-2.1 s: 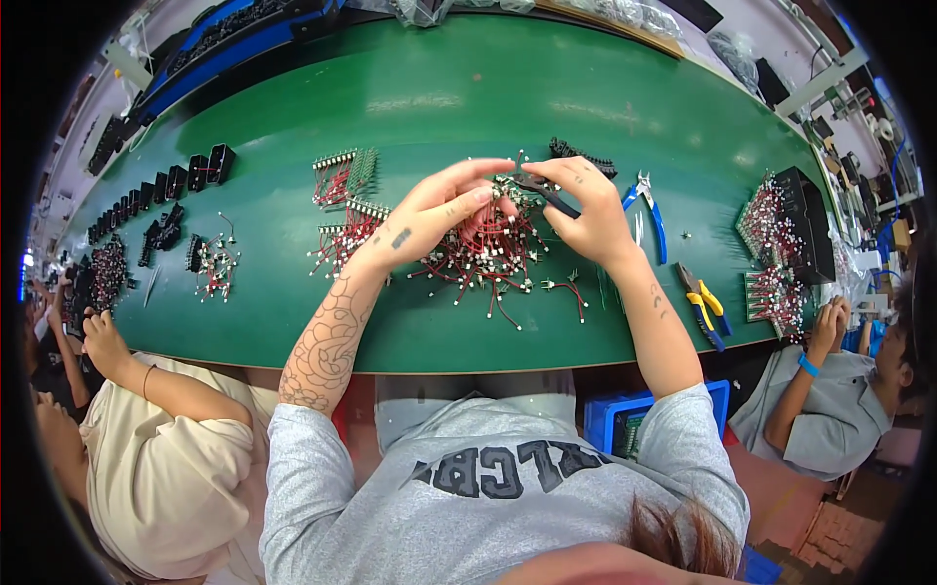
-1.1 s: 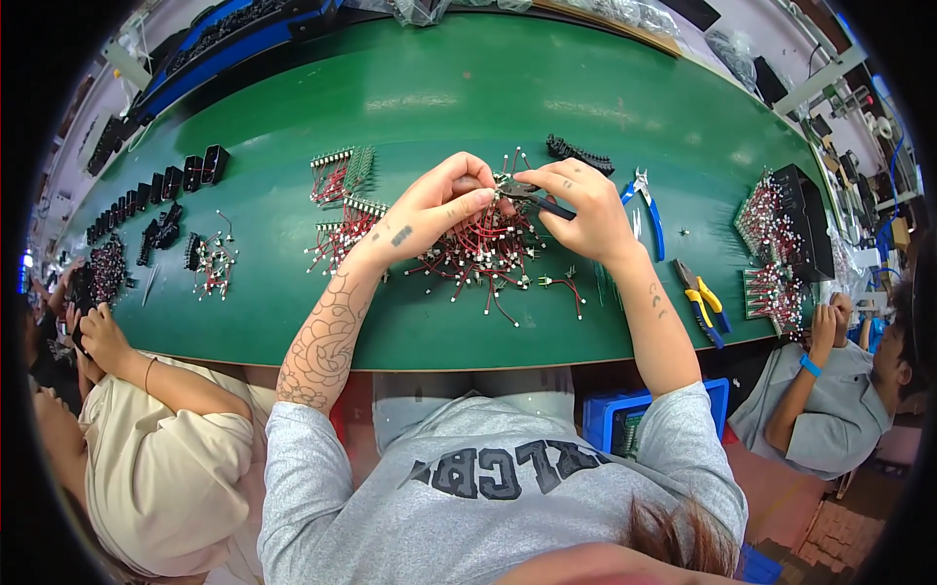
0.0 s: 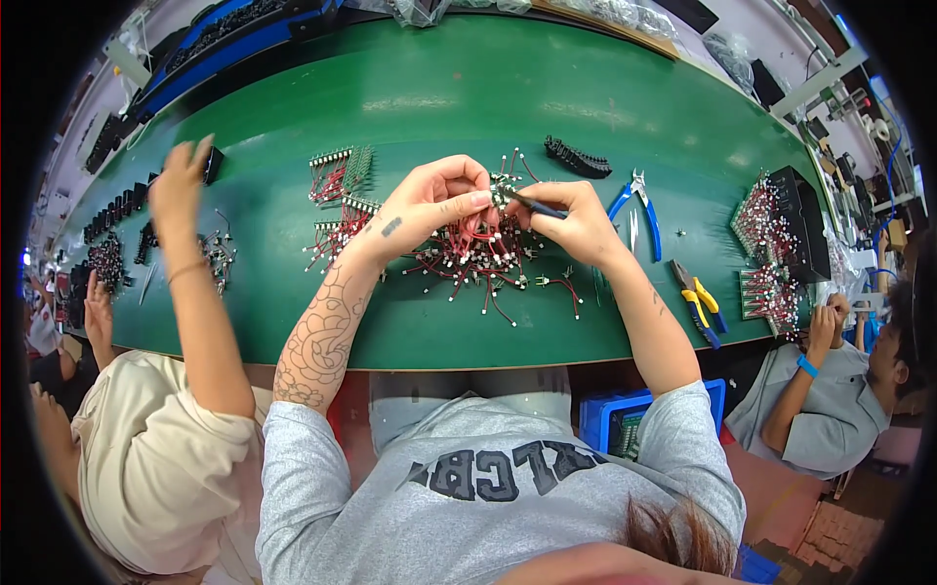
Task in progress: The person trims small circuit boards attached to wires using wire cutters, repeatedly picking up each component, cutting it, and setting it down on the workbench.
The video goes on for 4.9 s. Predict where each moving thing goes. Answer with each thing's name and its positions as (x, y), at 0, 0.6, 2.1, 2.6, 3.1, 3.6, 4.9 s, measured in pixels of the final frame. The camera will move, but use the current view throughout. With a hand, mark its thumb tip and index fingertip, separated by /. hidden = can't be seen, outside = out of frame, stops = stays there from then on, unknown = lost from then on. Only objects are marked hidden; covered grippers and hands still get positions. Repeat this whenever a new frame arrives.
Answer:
black-handled cutters: (534, 205) (536, 194) (525, 195) (526, 192) (524, 192) (539, 186) (528, 199)
left hand: (487, 199)/(487, 196) (485, 189)/(486, 185) (484, 189)/(485, 179) (483, 187)/(489, 180) (481, 185)/(486, 173) (474, 181)/(479, 164) (475, 172)/(486, 174)
right hand: (530, 222)/(510, 207) (547, 209)/(521, 180) (539, 207)/(524, 185) (540, 210)/(522, 188) (536, 213)/(516, 193) (552, 197)/(533, 173) (528, 214)/(517, 190)

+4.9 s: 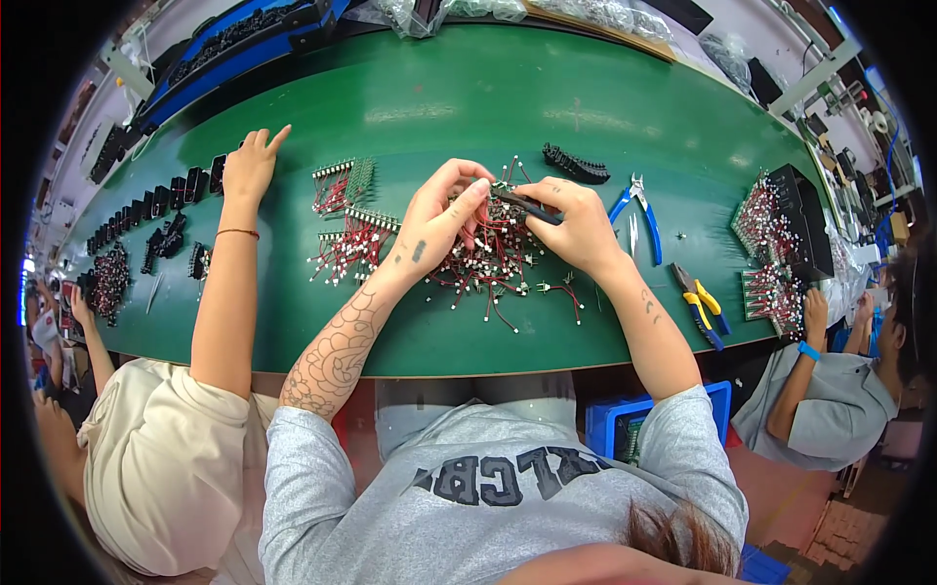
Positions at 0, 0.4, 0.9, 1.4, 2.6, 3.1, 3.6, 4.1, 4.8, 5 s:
black-handled cutters: (530, 206) (527, 207) (538, 198) (553, 178) (556, 184) (611, 168) hidden hidden (543, 185) (541, 193)
circuit board strip with red wires: (482, 193) (478, 194) (457, 188) hidden (488, 196) (474, 189) (461, 183) (481, 188) stops
left hand: (476, 181)/(488, 183) (481, 183)/(484, 182) (456, 166)/(468, 165) (283, 430)/(349, 474) (488, 171)/(495, 188) (491, 188)/(490, 187) (456, 169)/(492, 149) (471, 178)/(492, 151) (471, 180)/(473, 168) (479, 185)/(479, 172)
right hand: (530, 221)/(518, 198) (529, 226)/(509, 208) (536, 221)/(512, 198) (555, 195)/(531, 159) (569, 200)/(541, 167) (592, 199)/(582, 173) (688, 528)/(729, 507) (690, 527)/(725, 508) (556, 204)/(541, 180) (555, 206)/(534, 179)

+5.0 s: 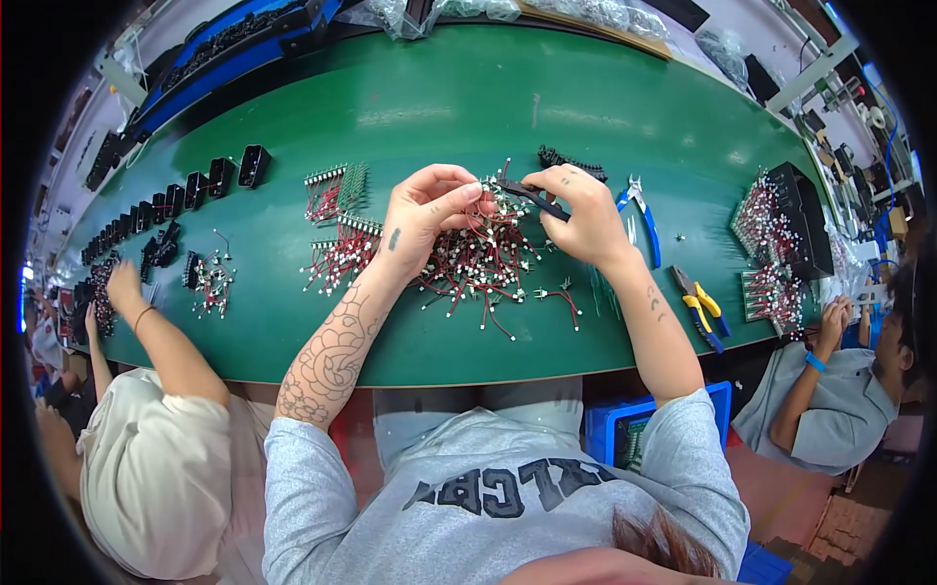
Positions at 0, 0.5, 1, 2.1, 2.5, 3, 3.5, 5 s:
left hand: (472, 192)/(472, 178) (477, 195)/(476, 186) (476, 204)/(480, 198) (477, 201)/(481, 194) (459, 188)/(461, 177) (471, 190)/(470, 180) stops
right hand: (550, 210)/(529, 184) (552, 216)/(528, 190) (550, 232)/(520, 204) (557, 226)/(527, 199) (562, 214)/(535, 183) (568, 222)/(538, 194) (567, 216)/(536, 185) (547, 209)/(531, 180)

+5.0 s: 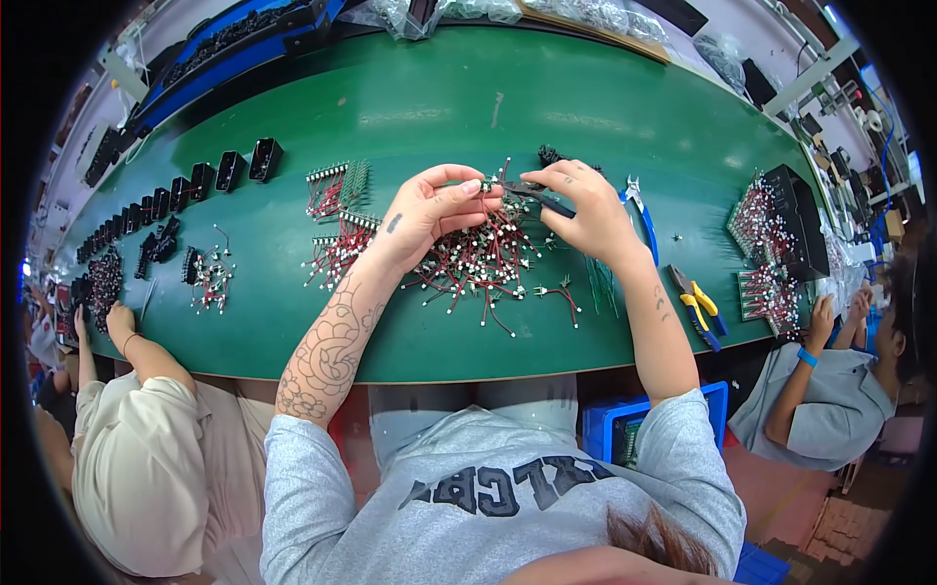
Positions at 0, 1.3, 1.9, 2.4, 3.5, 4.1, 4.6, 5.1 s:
black-handled cutters: (539, 196) (536, 208) (540, 215) (546, 195) (540, 205) (540, 204) (534, 203) (531, 207)
circuit board strip with red wires: (486, 187) (496, 205) (502, 213) hidden hidden hidden hidden hidden
circuit board strip with red wires: (326, 180) (326, 180) (326, 180) hidden (263, 131) (306, 183) (446, 196) (474, 200)
green circuit board panel with red wires: (343, 192) (343, 192) (343, 192) hidden (291, 182) (287, 209) (286, 219) (286, 219)
left hand: (473, 184)/(480, 178) (485, 200)/(486, 193) (492, 213)/(493, 203) (384, 146)/(379, 121) (250, 138)/(244, 111) (289, 174)/(287, 156) (447, 178)/(462, 171) (477, 195)/(483, 191)
right hand: (549, 207)/(533, 178) (547, 221)/(527, 197) (540, 238)/(520, 226) (561, 205)/(534, 174) (548, 211)/(525, 181) (552, 214)/(524, 182) (543, 215)/(520, 184) (540, 217)/(518, 189)

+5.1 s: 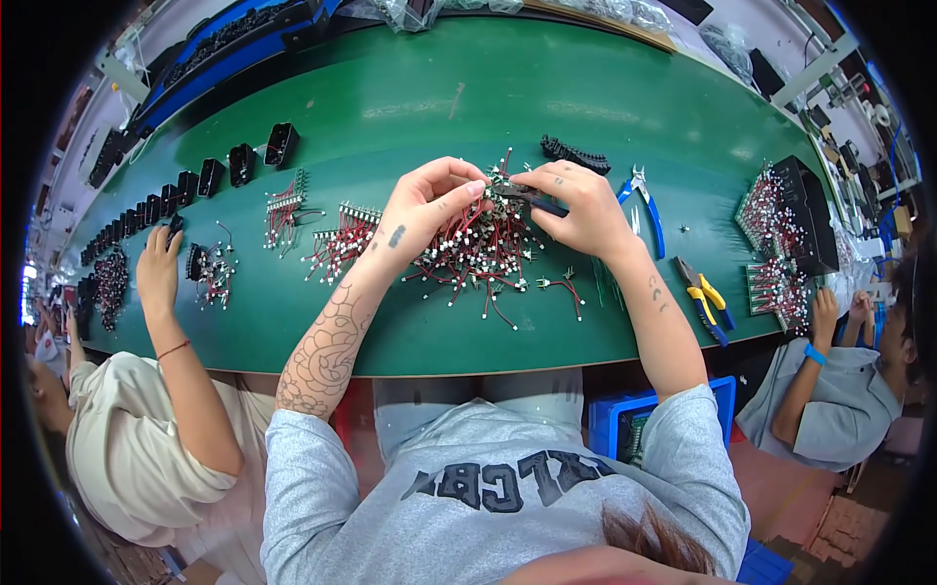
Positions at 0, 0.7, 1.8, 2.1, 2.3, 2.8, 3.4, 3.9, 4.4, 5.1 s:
black-handled cutters: (533, 197) (529, 206) (522, 209) (520, 211) (520, 212) (528, 202) (523, 206) (547, 187) (541, 191) (554, 167)
left hand: (476, 186)/(483, 182) (476, 194)/(482, 193) (476, 198)/(469, 194) (476, 203)/(464, 197) (471, 201)/(468, 196) (480, 193)/(482, 200) (473, 183)/(479, 216) (466, 186)/(467, 203) (475, 191)/(480, 179) (479, 197)/(473, 179)
right hand: (542, 208)/(520, 180) (538, 218)/(519, 196) (529, 223)/(511, 206) (526, 227)/(507, 214) (525, 231)/(504, 219) (530, 214)/(516, 189) (528, 222)/(508, 205) (548, 208)/(526, 184) (553, 204)/(528, 170) (558, 183)/(542, 146)

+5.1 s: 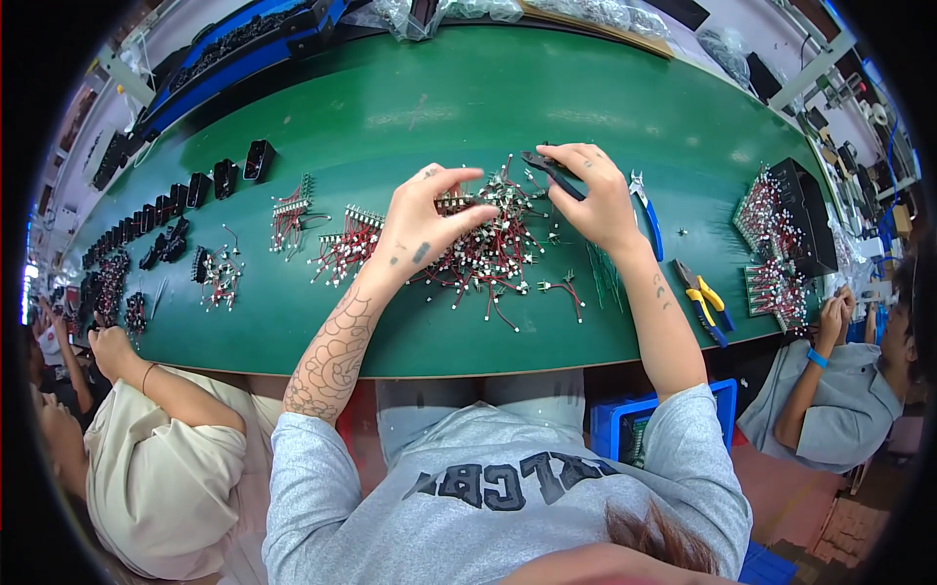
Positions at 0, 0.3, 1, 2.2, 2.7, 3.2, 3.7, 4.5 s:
black-handled cutters: (553, 173) (535, 195) (528, 208) (528, 209) (540, 195) (527, 206) (543, 193) (527, 207)
circuit board strip with red wires: (458, 199) (463, 194) (471, 204) (474, 207) (469, 199) (475, 204) (471, 195) (477, 204)
left hand: (480, 203)/(475, 185) (477, 198)/(477, 184) (479, 206)/(482, 204) (481, 206)/(484, 203) (474, 193)/(477, 190) (479, 204)/(482, 200) (471, 191)/(477, 189) (480, 201)/(484, 203)
right hand: (557, 188)/(542, 153) (544, 204)/(524, 173) (537, 219)/(521, 198) (528, 225)/(517, 207) (536, 204)/(523, 177) (536, 214)/(519, 192) (539, 211)/(525, 184) (528, 220)/(515, 203)

